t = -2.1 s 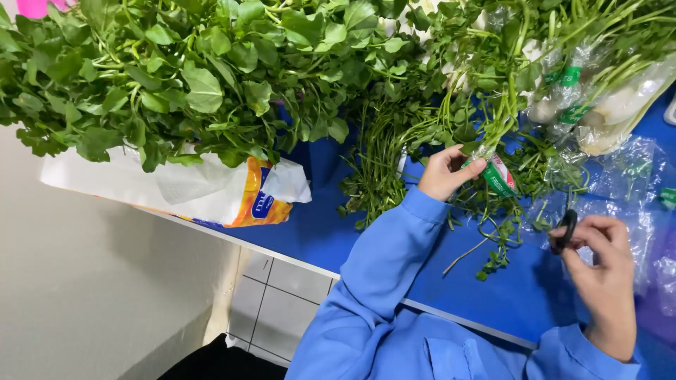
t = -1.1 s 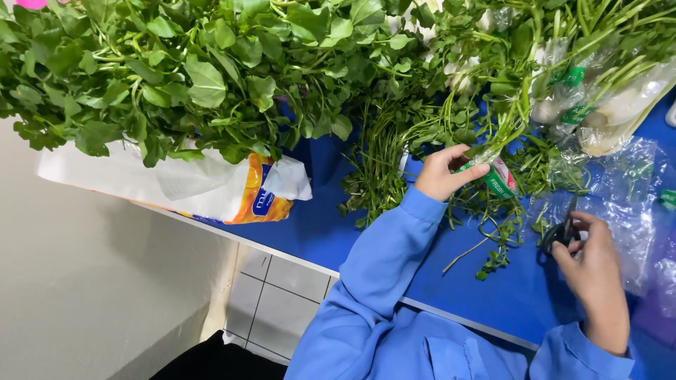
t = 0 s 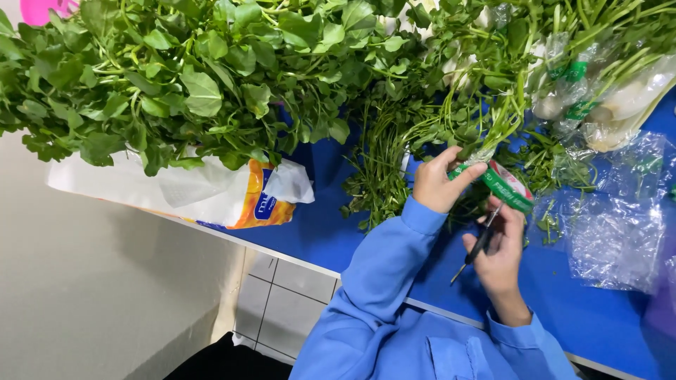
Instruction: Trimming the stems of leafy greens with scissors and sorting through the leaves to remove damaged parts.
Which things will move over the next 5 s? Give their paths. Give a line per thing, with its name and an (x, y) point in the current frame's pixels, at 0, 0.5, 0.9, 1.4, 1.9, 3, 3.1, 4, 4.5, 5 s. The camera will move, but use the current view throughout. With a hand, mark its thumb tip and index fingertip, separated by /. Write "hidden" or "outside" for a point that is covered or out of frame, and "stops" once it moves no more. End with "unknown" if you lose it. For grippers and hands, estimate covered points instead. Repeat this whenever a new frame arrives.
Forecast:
black-handled scissors: (484, 236) (519, 247) (496, 234) (527, 222) (522, 211) (487, 228) (487, 229) (487, 220) (491, 228) (546, 222)
roll of green printed tape: (509, 188) (542, 191) (538, 198) (515, 193) (508, 193) (525, 197) (526, 194) (502, 178) stops
watercress bunch with plastic-wrapped stems: (506, 116) (507, 125) (506, 126) (498, 131) (490, 133) (492, 134) (492, 135) (492, 133) stops
left hand: (481, 167)/(467, 159) (490, 175)/(479, 173) (482, 175)/(472, 174) (484, 182)/(469, 167) (476, 183)/(468, 178) (472, 180)/(462, 177) (474, 179)/(465, 178) (474, 181)/(464, 176) (463, 182)/(450, 155) (466, 185)/(454, 155)
right hand: (462, 236)/(495, 200) (494, 258)/(523, 212) (483, 246)/(508, 210) (508, 221)/(538, 184) (498, 218)/(523, 184) (472, 230)/(485, 209) (472, 228)/(485, 207) (477, 216)/(478, 199) (476, 240)/(477, 210) (550, 244)/(560, 204)

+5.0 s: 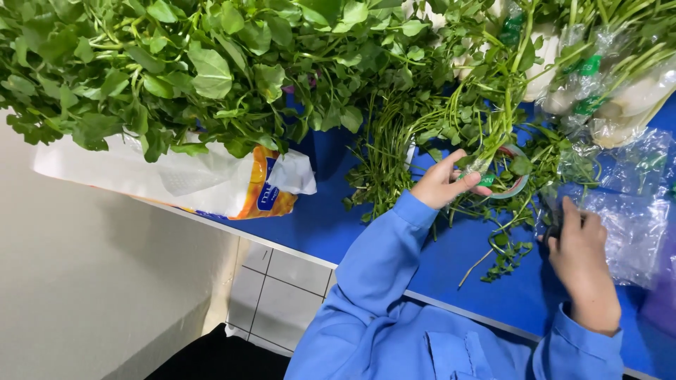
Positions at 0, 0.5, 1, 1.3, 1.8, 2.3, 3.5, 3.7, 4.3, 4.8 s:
black-handled scissors: (551, 216) (544, 226) (575, 228) stops
watercress bunch with plastic-wrapped stems: (501, 125) (502, 127) (508, 129) (507, 130) (509, 127) (505, 125) (514, 128) (508, 130) (502, 139) (512, 156)
left hand: (478, 177)/(464, 147) (481, 177)/(466, 149) (486, 181)/(476, 153) (490, 179)/(490, 164) (493, 172)/(494, 164) (495, 170)/(478, 171) (500, 179)/(499, 164) (498, 177)/(501, 169) (496, 180)/(502, 183) (501, 200)/(499, 204)
right hand: (555, 239)/(568, 199) (556, 234)/(563, 199) (502, 186)/(501, 191) (511, 183)/(509, 189) (516, 177)/(515, 185) (509, 187)/(508, 198) (541, 184)/(538, 193) (537, 180)/(529, 188) (518, 173)/(513, 177) (490, 216)/(495, 205)

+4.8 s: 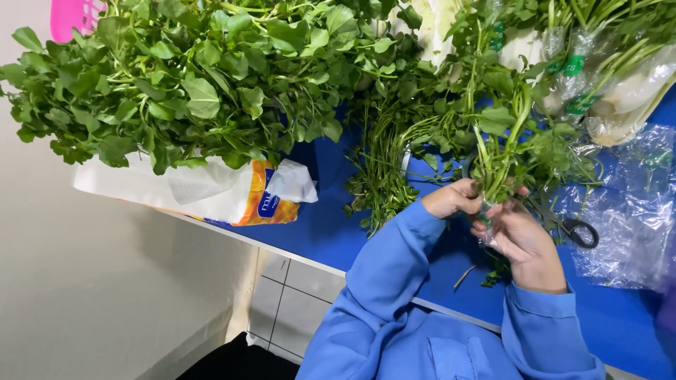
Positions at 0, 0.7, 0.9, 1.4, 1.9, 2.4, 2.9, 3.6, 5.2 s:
watercress bunch with plastic-wrapped stems: (496, 158) (502, 159) (498, 152) (513, 161) (523, 153) (524, 149) (520, 148) (522, 146) hidden
left hand: (491, 202)/(489, 206) (493, 199)/(493, 206) (489, 188)/(496, 195) (500, 204)/(505, 209) (502, 198)/(518, 186) (515, 195)/(521, 179) (507, 194)/(519, 186) (520, 190)/(537, 184) (359, 171)/(342, 163)
right hand: (477, 218)/(482, 207) (506, 193)/(495, 204) (497, 216)/(498, 207) (496, 211)/(491, 204) (507, 203)/(507, 191) (530, 197)/(524, 207) (516, 199)/(523, 208) (511, 205)/(529, 204) unknown

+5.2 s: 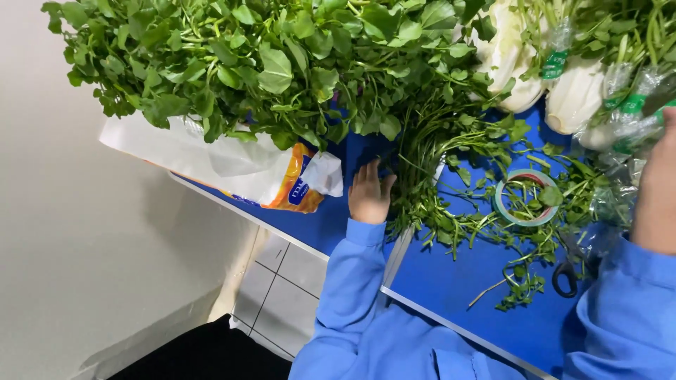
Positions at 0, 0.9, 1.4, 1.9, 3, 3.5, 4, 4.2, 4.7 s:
pile of thin loose watercress stems: (420, 174) (482, 192) (467, 194) (481, 196) (517, 233) stops
thick-stemmed watercress sprig: hidden hidden hidden hidden (486, 179) (525, 175) (511, 114) (624, 83) outside
slender watercress sprig: hidden hidden (484, 192) (511, 231) (534, 206) (553, 201) (604, 221) (635, 211) outside
left hand: (396, 173)/(378, 163) (462, 196)/(459, 184) (442, 183)/(435, 179) (445, 177)/(448, 161) (483, 191)/(479, 189) (516, 203)/(520, 176) (513, 172)/(505, 132) (603, 140)/(610, 81) outside

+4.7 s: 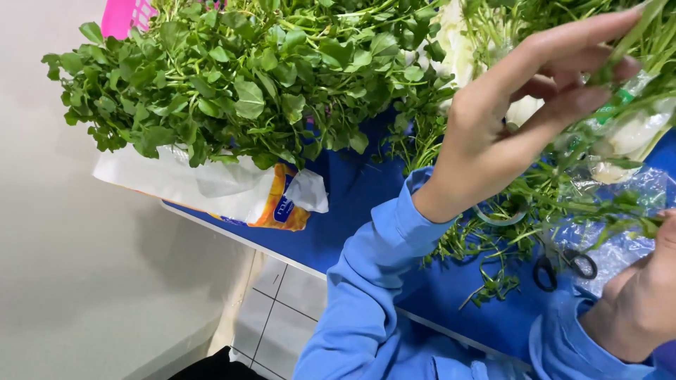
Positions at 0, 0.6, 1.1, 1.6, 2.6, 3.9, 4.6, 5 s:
thick-stemmed watercress sprig: (618, 53) (525, 80) (528, 90) (519, 90) (498, 100) (475, 83) (511, 88) (508, 78)
slender watercress sprig: (628, 216) (657, 166) (560, 167) (551, 148) (540, 169) hidden (511, 163) (560, 143)
left hand: (601, 102)/(604, 39) (501, 132)/(508, 96) (515, 134)/(522, 99) (508, 146)/(518, 76) (508, 132)/(520, 104) (486, 106)/(457, 61) (499, 101)/(499, 64) (498, 101)/(470, 89)
right hand: (674, 219)/outside (635, 182)/(629, 178) (534, 175)/(540, 175) (540, 164)/(549, 162) (551, 180)/(554, 179) outside/(656, 172) (506, 178)/(508, 173) (560, 147)/(571, 152)

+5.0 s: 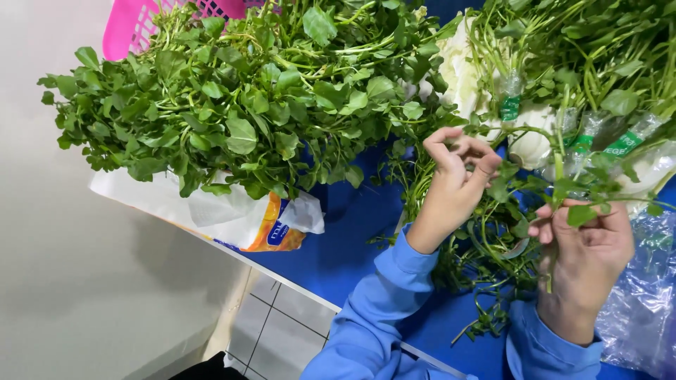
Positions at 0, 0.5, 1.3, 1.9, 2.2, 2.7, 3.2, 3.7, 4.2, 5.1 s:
thick-stemmed watercress sprig: (507, 132) (525, 149) (515, 139) (471, 122) (484, 133) (543, 158) (535, 162) (535, 162) (529, 156) (520, 138)
slender watercress sprig: (560, 198) (546, 186) (527, 148) (479, 119) (493, 128) (556, 154) (552, 155) (550, 159) (541, 153) (529, 133)
long leafy watercress sprig: hidden hidden hidden (481, 221) (545, 194) (615, 200) (619, 198) (627, 202) (590, 188) (548, 193)
left hand: (495, 157)/(468, 137) (543, 202)/(546, 207) (503, 169)/(516, 177) (471, 147)/(479, 155) (511, 187)/(486, 164) (553, 215)/(547, 164) (560, 212)/(529, 188) (563, 208)/(540, 176) (553, 201)/(530, 180) (548, 187)/(519, 175)
right hand: (559, 204)/(571, 209) (537, 202)/(548, 206) (533, 205)/(530, 195) (477, 218)/(486, 228) (546, 191)/(538, 201) (660, 208)/(645, 191) (604, 200)/(608, 199) (623, 203)/(618, 200) (568, 198)/(568, 206) (538, 212)/(540, 197)

